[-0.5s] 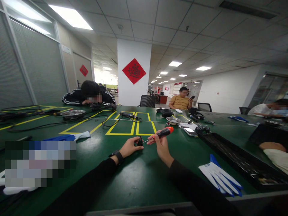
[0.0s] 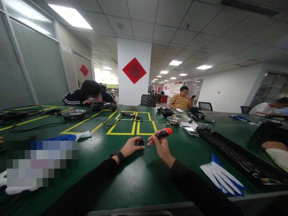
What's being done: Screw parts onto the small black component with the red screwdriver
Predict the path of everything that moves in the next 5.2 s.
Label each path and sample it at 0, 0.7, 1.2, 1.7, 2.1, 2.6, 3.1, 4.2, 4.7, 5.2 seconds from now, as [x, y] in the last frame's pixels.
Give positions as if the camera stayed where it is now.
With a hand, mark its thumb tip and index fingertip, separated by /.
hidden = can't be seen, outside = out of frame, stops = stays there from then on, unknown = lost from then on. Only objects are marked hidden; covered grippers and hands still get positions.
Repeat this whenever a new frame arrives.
right hand: [155, 137]/[155, 134] [156, 136]/[157, 131] [154, 135]/[156, 134] [156, 135]/[157, 128] [157, 135]/[158, 128] [157, 135]/[159, 130] [155, 135]/[157, 135] [155, 134]/[157, 132] [160, 133]/[160, 127] [156, 134]/[158, 129]

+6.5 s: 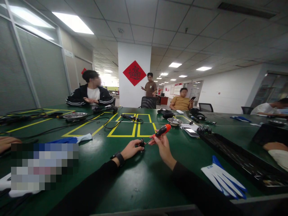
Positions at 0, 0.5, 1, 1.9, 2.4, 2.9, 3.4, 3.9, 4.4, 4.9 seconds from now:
red and black screwdriver: [159, 133] [160, 133] [161, 135] [160, 134] [160, 134] [160, 133] [159, 133] [159, 132] [160, 133] [166, 136]
left hand: [144, 148]/[146, 145] [144, 148]/[146, 145] [144, 148]/[146, 144] [144, 149]/[146, 144] [145, 149]/[146, 145] [144, 148]/[146, 145] [144, 148]/[146, 145] [144, 148]/[146, 145] [145, 148]/[146, 145] [144, 151]/[145, 138]
right hand: [156, 137]/[157, 131] [155, 138]/[158, 132] [155, 137]/[157, 134] [157, 137]/[156, 132] [157, 137]/[156, 132] [157, 136]/[156, 132] [158, 135]/[157, 131] [158, 135]/[158, 131] [157, 135]/[159, 133] [168, 132]/[167, 136]

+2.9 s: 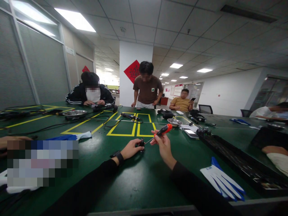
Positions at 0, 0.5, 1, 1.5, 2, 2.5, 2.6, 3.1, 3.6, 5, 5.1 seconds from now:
red and black screwdriver: [160, 133] [160, 132] [160, 132] [160, 133] [166, 136] [159, 138] [157, 140] [156, 141] [155, 141] [149, 148] [149, 149]
left hand: [144, 147]/[146, 144] [144, 147]/[145, 144] [144, 147]/[145, 144] [144, 147]/[146, 144] [144, 150]/[145, 138] [134, 142]/[133, 142] [135, 143]/[134, 143] [135, 144]/[133, 143] [135, 144]/[133, 143] [132, 134]/[133, 140] [134, 135]/[134, 140]
right hand: [157, 136]/[157, 131] [158, 135]/[157, 130] [158, 135]/[158, 130] [157, 135]/[159, 132] [168, 132]/[167, 136] [162, 136]/[159, 137] [160, 137]/[158, 139] [158, 138]/[156, 140] [158, 138]/[155, 140] [144, 157]/[147, 146] [143, 158]/[146, 148]

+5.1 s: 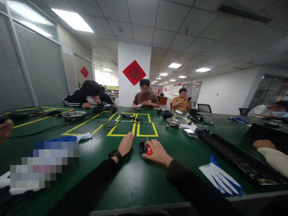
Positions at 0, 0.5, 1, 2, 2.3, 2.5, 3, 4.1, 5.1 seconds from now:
red and black screwdriver: [148, 148] [148, 151] [148, 151] [148, 151] [148, 151] [148, 151] [148, 151] [148, 150] [163, 135]
left hand: [133, 135]/[134, 140] [135, 135]/[136, 136] [144, 143]/[144, 147] [143, 142]/[141, 138] [143, 149]/[144, 139] [144, 149]/[144, 137] [145, 150]/[145, 139] [145, 149]/[146, 144] [145, 150]/[146, 141]
right hand: [143, 157]/[146, 148] [146, 146]/[147, 145] [147, 145]/[146, 145] [150, 143]/[149, 143] [149, 145]/[148, 144] [148, 147]/[147, 146] [145, 148]/[145, 148] [150, 148]/[145, 146] [161, 138]/[159, 135]

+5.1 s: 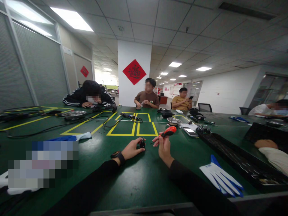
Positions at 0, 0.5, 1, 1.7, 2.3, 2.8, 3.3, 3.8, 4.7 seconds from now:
red and black screwdriver: [164, 134] [158, 139] [159, 138] [156, 139] [157, 132] stops
right hand: [161, 137]/[160, 134] [154, 141]/[153, 139] [155, 140]/[153, 138] [151, 143]/[151, 138] [155, 136]/[156, 130] [156, 136]/[156, 130] [155, 136]/[154, 131] stops

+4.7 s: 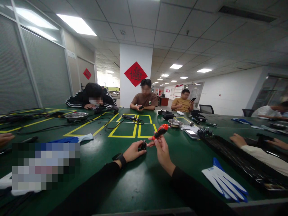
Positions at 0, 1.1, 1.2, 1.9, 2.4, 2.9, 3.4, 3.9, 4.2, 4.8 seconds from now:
red and black screwdriver: [158, 134] [160, 136] [160, 136] [159, 134] [159, 134] [160, 137] [160, 138] [162, 137] stops

